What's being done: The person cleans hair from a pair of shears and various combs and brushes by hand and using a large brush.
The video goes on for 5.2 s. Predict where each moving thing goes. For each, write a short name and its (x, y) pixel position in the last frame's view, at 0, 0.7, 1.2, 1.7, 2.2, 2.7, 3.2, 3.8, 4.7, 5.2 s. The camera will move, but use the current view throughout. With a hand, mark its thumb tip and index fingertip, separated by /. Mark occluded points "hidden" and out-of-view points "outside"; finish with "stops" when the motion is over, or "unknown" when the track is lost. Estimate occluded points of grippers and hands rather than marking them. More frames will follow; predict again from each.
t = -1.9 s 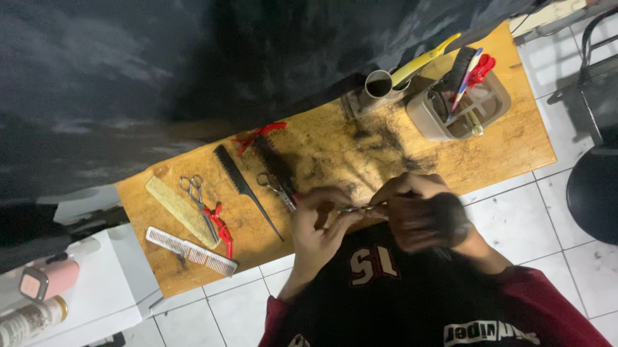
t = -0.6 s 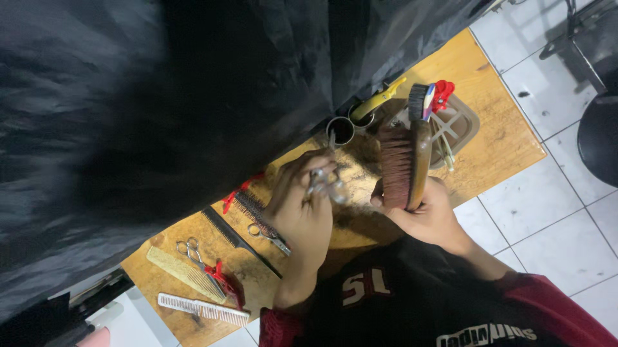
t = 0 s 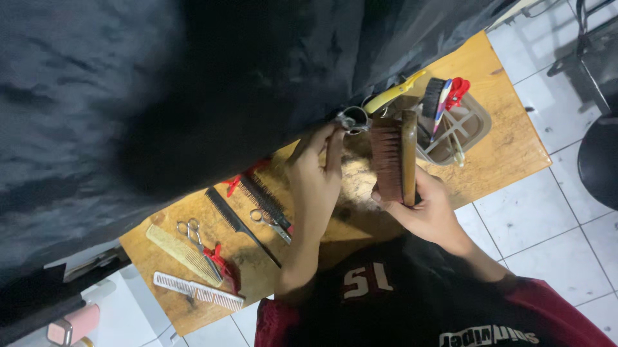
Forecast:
large wooden brush: (397, 161) (395, 160) (331, 171) (268, 195) (298, 198) (323, 243) (317, 205) (314, 243) (333, 159) (335, 151)
round hairbrush with red handle: (267, 202) (267, 202) (267, 202) (267, 202) (286, 209) (304, 207) (296, 238) (293, 212) (309, 227) (309, 227)
left hand: (337, 135)/(335, 123) (350, 146)/(347, 129) (306, 215)/(305, 198) (270, 238)/(259, 227) (290, 230)/(298, 223) (306, 242)/(320, 252) (292, 257)/(306, 258) (291, 251)/(307, 254) (309, 259)/(309, 258) (300, 252)/(313, 253)
right hand: (379, 199)/(383, 175) (373, 198)/(381, 180) (343, 206)/(342, 188) (294, 225)/(286, 201) (312, 242)/(300, 215) (352, 257)/(352, 245) (345, 227)/(352, 219) (341, 266)/(338, 231) (349, 195)/(359, 177) (349, 186)/(360, 167)

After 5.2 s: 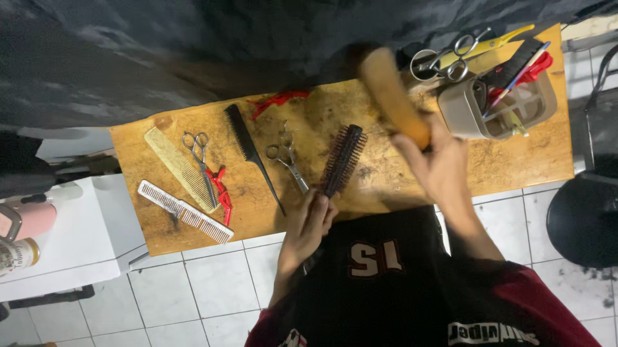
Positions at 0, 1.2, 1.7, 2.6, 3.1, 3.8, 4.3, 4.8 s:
large wooden brush: (393, 97) (377, 152) (397, 124) (381, 129) (355, 146) (392, 116) (406, 103) (393, 110)
round hairbrush with red handle: (338, 173) (336, 173) (339, 165) (344, 180) (341, 168) (351, 167) (346, 170) (339, 167)
left hand: (325, 194)/(336, 201) (336, 201)/(343, 202) (334, 200)/(335, 200) (339, 203)/(335, 201) (344, 202)/(334, 198) (349, 200)/(345, 195) (339, 199)/(347, 204) (333, 195)/(338, 200)
right hand: (399, 136)/(411, 122) (389, 189)/(396, 176) (401, 162)/(409, 137) (400, 158)/(407, 135) (380, 173)/(383, 152) (409, 150)/(413, 128) (416, 142)/(421, 116) (403, 147)/(410, 119)

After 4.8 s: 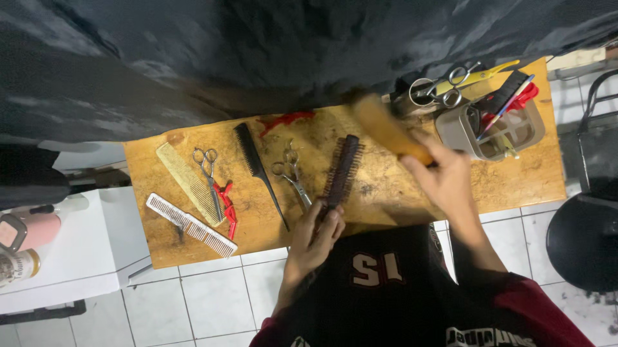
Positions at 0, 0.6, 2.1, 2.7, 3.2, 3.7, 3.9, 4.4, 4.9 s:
large wooden brush: (391, 130) (391, 140) (380, 144) (391, 134) (377, 158) (362, 192) (409, 128) (374, 156) (384, 153)
round hairbrush with red handle: (339, 183) (340, 184) (340, 185) (339, 183) (344, 190) (357, 172) (359, 188) (345, 193) (347, 189)
left hand: (334, 210)/(339, 216) (328, 210)/(336, 215) (338, 213)/(339, 213) (337, 209)/(340, 209) (340, 213)/(342, 211) (340, 209)/(343, 213) (343, 215)/(342, 207) (345, 216)/(337, 218) (340, 211)/(341, 215)
right hand: (401, 165)/(407, 139) (410, 166)/(414, 146) (398, 175)/(404, 162) (402, 166)/(413, 144) (391, 188)/(398, 166) (384, 209)/(388, 181) (420, 169)/(425, 148) (392, 182)/(397, 157) (396, 180)/(401, 158)

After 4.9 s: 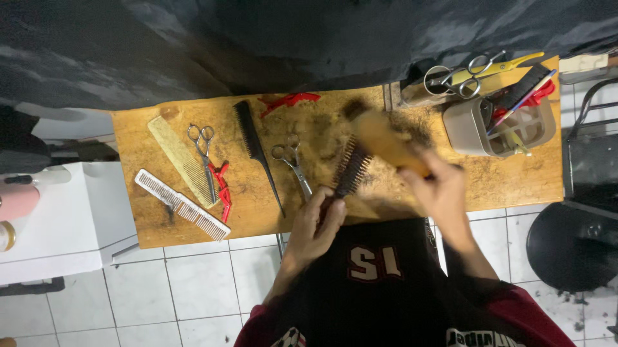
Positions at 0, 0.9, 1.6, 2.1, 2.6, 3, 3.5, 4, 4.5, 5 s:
large wooden brush: (389, 143) (358, 174) (338, 175) (362, 132) (405, 111) (365, 145) (337, 172) (372, 160) (411, 110) (346, 142)
round hairbrush with red handle: (349, 177) (339, 141) (336, 142) (331, 159) (343, 168) (342, 185) (320, 206) (323, 190) (350, 191) (332, 182)
left hand: (340, 200)/(340, 204) (340, 189)/(345, 190) (318, 183)/(319, 160) (336, 190)/(322, 157) (351, 198)/(338, 163) (343, 200)/(347, 193) (311, 183)/(323, 174) (325, 173)/(325, 160) (343, 180)/(356, 159) (331, 171)/(314, 141)
right hand: (400, 171)/(406, 149) (383, 201)/(380, 177) (366, 200)/(364, 174) (388, 178)/(396, 142) (405, 169)/(422, 129) (388, 184)/(393, 152) (371, 201)/(370, 175) (395, 194)/(398, 160) (409, 177)/(424, 136) (372, 186)/(373, 150)

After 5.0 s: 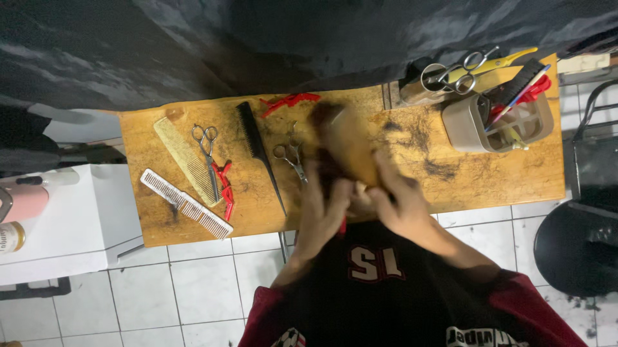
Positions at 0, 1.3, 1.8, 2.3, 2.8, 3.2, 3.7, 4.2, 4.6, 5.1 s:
large wooden brush: (348, 145) (341, 156) (343, 172) (386, 111) (340, 157) (375, 132) (390, 107) (352, 145) (352, 151) (403, 104)
round hairbrush with red handle: (334, 183) (334, 196) (316, 190) (340, 190) (342, 198) (340, 179) (358, 188) (340, 192) (317, 175) (356, 192)
left hand: (332, 172)/(317, 143) (313, 171)/(293, 146) (316, 165)/(299, 136) (328, 170)/(330, 140) (299, 159)/(306, 142) (320, 156)/(344, 128) (354, 164)/(363, 162) (322, 159)/(316, 132) (306, 147)/(307, 120) (352, 169)/(356, 140)
right hand: (373, 187)/(374, 152) (370, 192)/(367, 157) (379, 203)/(375, 172) (396, 165)/(407, 122) (366, 197)/(364, 161) (394, 182)/(402, 139) (396, 169)/(406, 128) (375, 187)/(378, 150) (377, 192)/(374, 154) (407, 164)/(417, 124)

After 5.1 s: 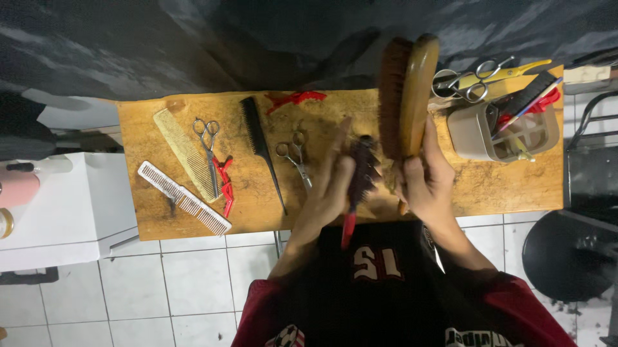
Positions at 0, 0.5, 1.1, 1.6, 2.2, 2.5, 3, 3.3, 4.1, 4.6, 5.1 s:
large wooden brush: (410, 101) (360, 137) (352, 151) (361, 125) (359, 179) (360, 188) (390, 165) (390, 152) (395, 149) (396, 132) (388, 137)
round hairbrush with red handle: (358, 188) (347, 187) (339, 186) (320, 153) (320, 178) (323, 177) (338, 161) (338, 146) (358, 128) stops
left hand: (355, 165)/(359, 136) (333, 159)/(329, 141) (310, 145)/(324, 128) (327, 140)/(311, 127) (307, 181)/(263, 166) (312, 176)/(269, 165) (337, 155)/(297, 137) (337, 142)/(296, 126) (364, 132)/(321, 101) (365, 129)/(318, 104) (363, 133)/(324, 104)
right hand: (411, 162)/(424, 121) (387, 181)/(387, 144) (379, 190)/(381, 154) (387, 185)/(396, 141) (382, 221)/(392, 183) (380, 229)/(388, 194) (391, 199)/(405, 171) (396, 186)/(407, 159) (409, 182)/(416, 167) (414, 176)/(428, 139) (405, 173)/(414, 146)

